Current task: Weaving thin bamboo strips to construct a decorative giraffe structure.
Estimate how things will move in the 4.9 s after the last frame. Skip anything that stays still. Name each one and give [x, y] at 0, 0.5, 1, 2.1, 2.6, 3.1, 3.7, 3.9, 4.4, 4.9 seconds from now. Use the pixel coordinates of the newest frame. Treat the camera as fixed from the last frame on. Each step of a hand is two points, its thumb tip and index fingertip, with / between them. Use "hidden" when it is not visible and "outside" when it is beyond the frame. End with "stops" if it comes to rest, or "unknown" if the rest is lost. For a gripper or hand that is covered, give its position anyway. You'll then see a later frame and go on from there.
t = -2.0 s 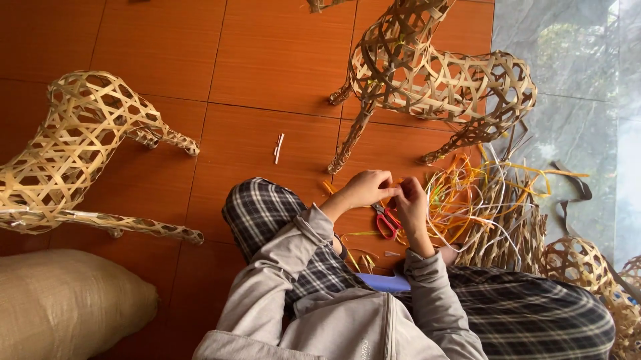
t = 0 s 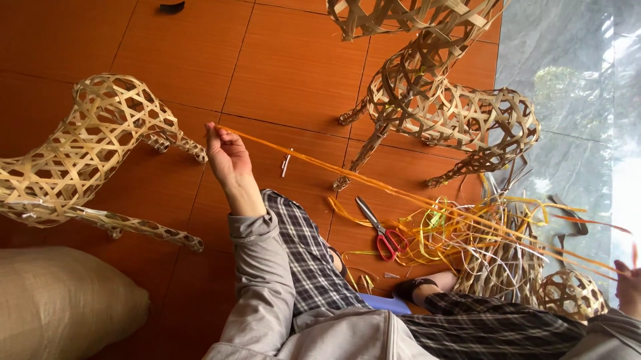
long orange strip: [411, 197] [410, 212] [358, 186] [466, 184] [421, 208] [355, 195] [433, 285] [437, 288] [464, 276] [457, 278]
left hand: [205, 127]/[210, 126] [195, 128]/[200, 129] [253, 118]/[252, 120] [391, 170]/[395, 171] [231, 121]/[228, 106] [323, 139]/[329, 134] [393, 303]/[397, 306] [389, 294]/[391, 290] outside outside

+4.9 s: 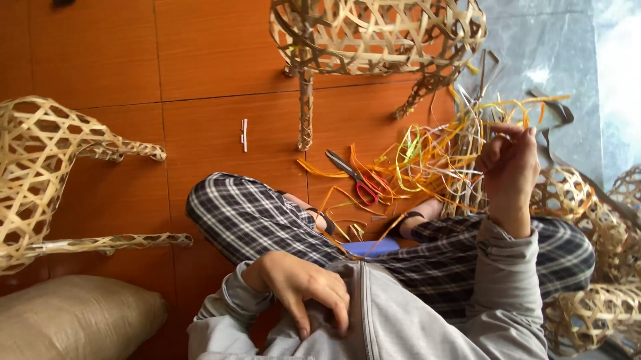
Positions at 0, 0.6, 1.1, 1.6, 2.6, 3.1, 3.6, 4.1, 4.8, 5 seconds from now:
woven bamboo giraffe with long neck and head: [366, 35] [366, 35] [366, 35] [366, 35] [366, 35] [377, 25] [374, 29] [377, 20] [366, 21] [373, 18]
long orange strip: [411, 208] [415, 207] [412, 207] [378, 168] [359, 188] [360, 182] [373, 179] [374, 168] [373, 170] [377, 161]
left hand: [302, 341]/[328, 333] [306, 338]/[330, 330] [306, 319]/[326, 311] [366, 181]/[368, 172] [338, 149]/[341, 148] [331, 93]/[326, 80] [334, 97]/[329, 95] [321, 93]/[314, 84] [323, 85]/[311, 74] [327, 82]/[313, 63]
right hand: [534, 128]/[499, 131] [515, 128]/[480, 135] [501, 129]/[470, 133] [380, 176]/[378, 183] [357, 157]/[358, 161] [359, 142]/[362, 141] [355, 119]/[357, 114] [366, 89]/[369, 86] [348, 74]/[342, 73] [348, 69]/[344, 79]

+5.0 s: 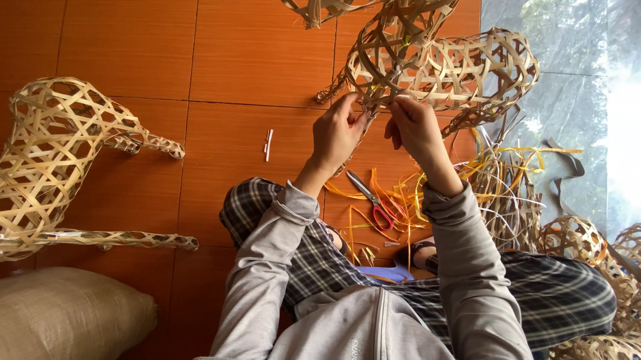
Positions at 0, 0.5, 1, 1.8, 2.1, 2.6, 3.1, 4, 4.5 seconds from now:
woven bamboo giraffe with long neck and head: [429, 64] [427, 70] [424, 72] [408, 73] [407, 72] [419, 70] [433, 72] [436, 74] [428, 73]
long orange strip: [408, 195] [410, 195] [407, 203] [388, 115] [393, 119] [380, 135] [380, 134] [373, 126] [368, 134]
left hand: [368, 114]/[358, 94] [370, 113]/[370, 103] [370, 115]/[370, 103] [372, 116]/[372, 108] [370, 114]/[371, 105] [368, 116]/[371, 95] [362, 117]/[361, 101] stops
right hand: [391, 104]/[384, 113] [383, 109]/[381, 118] [381, 114]/[379, 123] [384, 118]/[382, 113] [396, 125]/[399, 121] [383, 142]/[388, 146] [379, 142]/[387, 150] [371, 133]/[379, 140] [371, 135]/[377, 139]

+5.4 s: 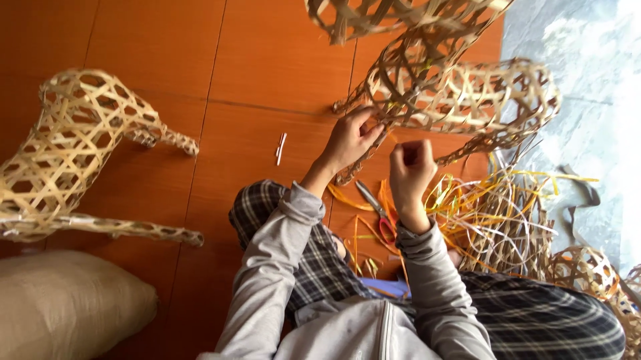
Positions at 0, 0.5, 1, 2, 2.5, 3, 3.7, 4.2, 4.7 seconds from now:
long orange strip: [395, 140] [401, 139] [400, 137] [395, 134] [396, 137] [395, 146] [405, 132] [396, 134] [387, 151]
left hand: [381, 127]/[381, 112] [393, 127]/[392, 110] [392, 122]/[391, 110] [390, 134]/[397, 114] [390, 137]/[396, 116] [399, 140]/[401, 119] [394, 137]/[402, 118] [395, 130]/[399, 118] [398, 130]/[402, 116]
right hand: [399, 145]/[403, 150] [404, 147]/[409, 154] [403, 145]/[407, 153] [394, 141]/[395, 131] [396, 136]/[402, 140] [414, 143]/[415, 130] [415, 135]/[413, 119] [418, 134]/[418, 123] [421, 135]/[420, 132]

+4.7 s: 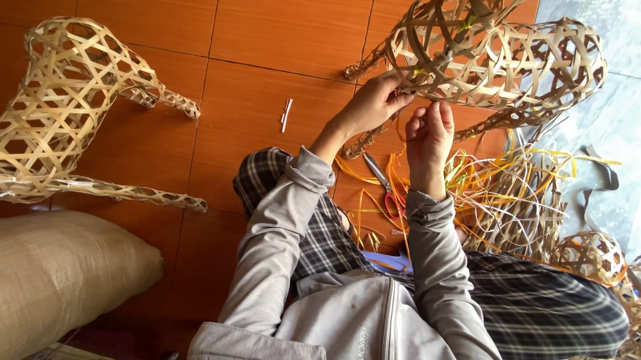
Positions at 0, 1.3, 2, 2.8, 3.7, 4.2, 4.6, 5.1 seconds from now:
woven bamboo giraffe with long neck and head: [473, 60] [472, 58] [470, 52] [463, 48] [449, 54] [445, 66] [456, 77] [449, 77]
long orange strip: [399, 122] [397, 131] [423, 103] [414, 103] [417, 119] [425, 127] [424, 128] [417, 126]
left hand: [413, 98]/[418, 83] [399, 108]/[385, 119] [400, 100]/[396, 104] [406, 110]/[397, 112] [409, 117]/[409, 111] [408, 124]/[412, 115] [417, 129]/[416, 120] [406, 125]/[413, 119]
right hand: [436, 105]/[435, 101] [439, 115]/[443, 116] [436, 120]/[439, 116] [435, 118]/[440, 120] [425, 125]/[424, 112] [448, 120]/[443, 107] [434, 126]/[432, 113] [422, 123]/[424, 115]

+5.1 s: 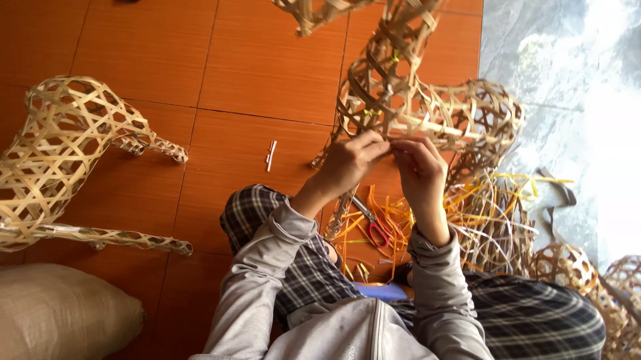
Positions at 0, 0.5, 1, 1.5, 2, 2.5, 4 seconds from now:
woven bamboo giraffe with long neck and head: [413, 108] [416, 107] [416, 105] [413, 102] [410, 103] [412, 105] [401, 98]
long orange strip: [391, 152] [383, 140] [375, 140] [376, 141] [385, 145] [382, 146] [355, 160]
left hand: [381, 152]/[387, 146] [383, 137]/[385, 131] [369, 138]/[373, 129] [368, 142]/[364, 143] [381, 153]/[383, 147] [375, 155]/[374, 151] [372, 149]/[367, 144]
right hand: [395, 148]/[395, 141] [381, 149]/[383, 141] [378, 148]/[375, 145] [384, 145]/[391, 149] [389, 142]/[394, 151] [387, 167]/[396, 161] [371, 159]/[378, 145]

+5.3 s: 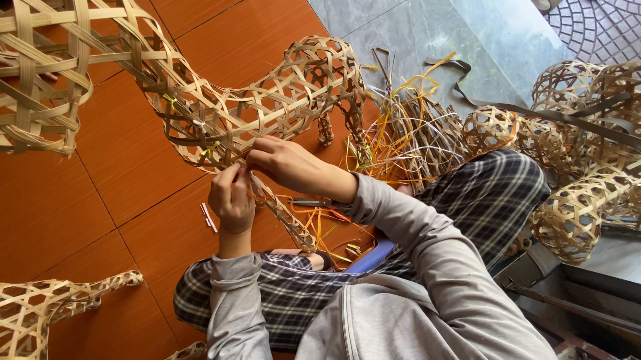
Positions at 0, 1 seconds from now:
woven bamboo giraffe with long neck and head: [240, 114] [234, 87]
left hand: [248, 170]/[242, 169] [246, 159]/[241, 148]

